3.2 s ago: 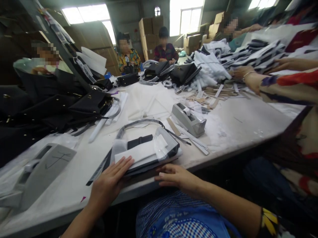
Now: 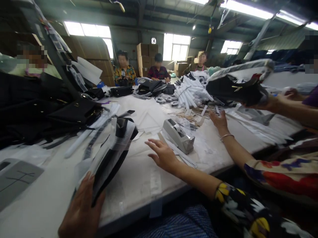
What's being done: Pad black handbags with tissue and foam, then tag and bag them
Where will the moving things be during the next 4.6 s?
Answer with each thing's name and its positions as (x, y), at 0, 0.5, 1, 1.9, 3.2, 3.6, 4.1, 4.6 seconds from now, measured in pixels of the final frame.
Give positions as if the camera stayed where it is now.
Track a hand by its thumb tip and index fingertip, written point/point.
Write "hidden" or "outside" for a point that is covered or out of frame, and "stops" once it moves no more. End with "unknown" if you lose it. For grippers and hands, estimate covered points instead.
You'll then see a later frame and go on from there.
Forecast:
black handbag with white foam padding: (110, 157) (110, 157) (106, 153) (155, 174) (157, 176) (160, 172) (157, 175) (154, 177)
white tissue strip: (156, 187) (156, 187) (156, 187) hidden (138, 200) (142, 203) (147, 185) (135, 167)
left hand: (102, 188)/(90, 176) (102, 188)/(86, 177) (99, 186)/(82, 174) (147, 210)/(161, 196) (152, 207)/(164, 195) (152, 208)/(164, 196) (154, 210)/(166, 195) (154, 209)/(165, 193)
right hand: (149, 154)/(145, 143) (143, 134)/(143, 131) (136, 196)/(133, 172) (141, 149)/(143, 146) (158, 185)/(146, 189) (138, 200)/(143, 177) (140, 172)/(140, 172) (132, 154)/(137, 153)

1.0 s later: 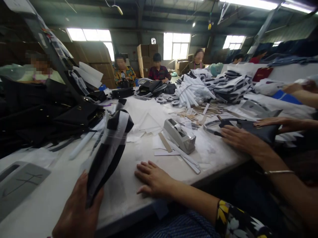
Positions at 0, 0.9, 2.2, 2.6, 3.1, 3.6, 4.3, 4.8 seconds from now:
black handbag with white foam padding: (107, 155) (155, 176) (157, 178) (160, 173) (158, 177) (154, 179) (160, 172) (159, 173)
white tissue strip: (155, 197) hidden (140, 201) (144, 204) (149, 185) (137, 167) (147, 174) (149, 174)
left hand: (101, 188)/(84, 176) (147, 211)/(161, 198) (153, 209)/(164, 196) (152, 210)/(164, 198) (154, 211)/(166, 197) (154, 210)/(165, 195) (149, 210)/(152, 199) (149, 209)/(150, 194)
right hand: (137, 197)/(135, 173) (142, 151)/(144, 148) (156, 187)/(146, 191) (138, 202)/(144, 179) (140, 174)/(141, 173) (132, 156)/(137, 155) (153, 189)/(150, 189) (155, 209)/(150, 206)

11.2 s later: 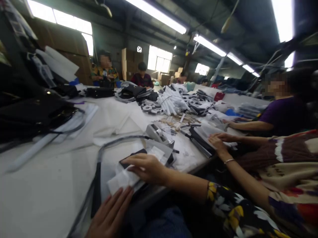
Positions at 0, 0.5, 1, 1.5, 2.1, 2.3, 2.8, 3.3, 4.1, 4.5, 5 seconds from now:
black handbag with white foam padding: (133, 171) (138, 170) (142, 170) (139, 168) (136, 167) (134, 171) (134, 172) (135, 170) (136, 171) (133, 173) (132, 173)
white tissue strip: (124, 177) (123, 183) (137, 230) (128, 188) (127, 184) (126, 186) (125, 182) (126, 181) (128, 180) (127, 181) (124, 188)
left hand: (120, 209)/(133, 194) (127, 207)/(134, 193) (125, 206)/(134, 194) (122, 210)/(129, 198) (119, 210)/(129, 192) (120, 211)/(129, 190) (120, 210)/(128, 189) stops
right hand: (128, 171)/(123, 164) (141, 216)/(133, 219) outside (133, 181)/(123, 188) (122, 180)/(120, 170) (120, 179)/(120, 172) (164, 132)/(165, 137) (167, 128)/(168, 133) (180, 148)/(180, 148) (137, 184)/(138, 184) (123, 181)/(124, 178)

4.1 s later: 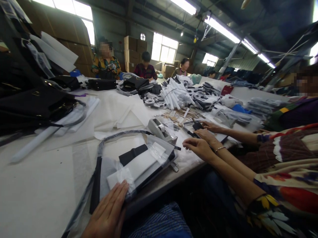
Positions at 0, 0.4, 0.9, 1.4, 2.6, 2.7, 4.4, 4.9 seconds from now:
white tissue strip: (127, 177) (126, 178) (123, 185) (125, 181) (124, 181) (124, 180) hidden hidden
right hand: (182, 146)/(183, 146) (135, 184)/(136, 184) (122, 177)/(123, 174) (119, 184)/(119, 171) (117, 172)/(109, 159) (117, 171)/(109, 161) (150, 103)/(149, 102) (146, 102)/(148, 101)

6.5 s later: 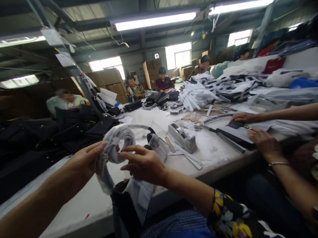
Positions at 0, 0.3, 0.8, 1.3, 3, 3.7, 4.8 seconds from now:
black handbag with white foam padding: (138, 192) (137, 174) hidden hidden (128, 180) (128, 177) (131, 175)
coiled strap in white wrapping: (121, 143) (116, 132) hidden hidden (130, 127) (131, 124) (130, 127)
brown and white cardboard strip: (169, 144) (169, 143) (167, 140) (165, 137) (131, 132) (127, 132) (126, 133)
left hand: (110, 142)/(117, 145) (105, 135)/(110, 135) unknown
right hand: (126, 167)/(122, 157) (166, 141)/(166, 141) (164, 141)/(166, 139) (169, 139)/(168, 139) (134, 123)/(132, 129) (130, 131)/(128, 134) (130, 131)/(127, 134)

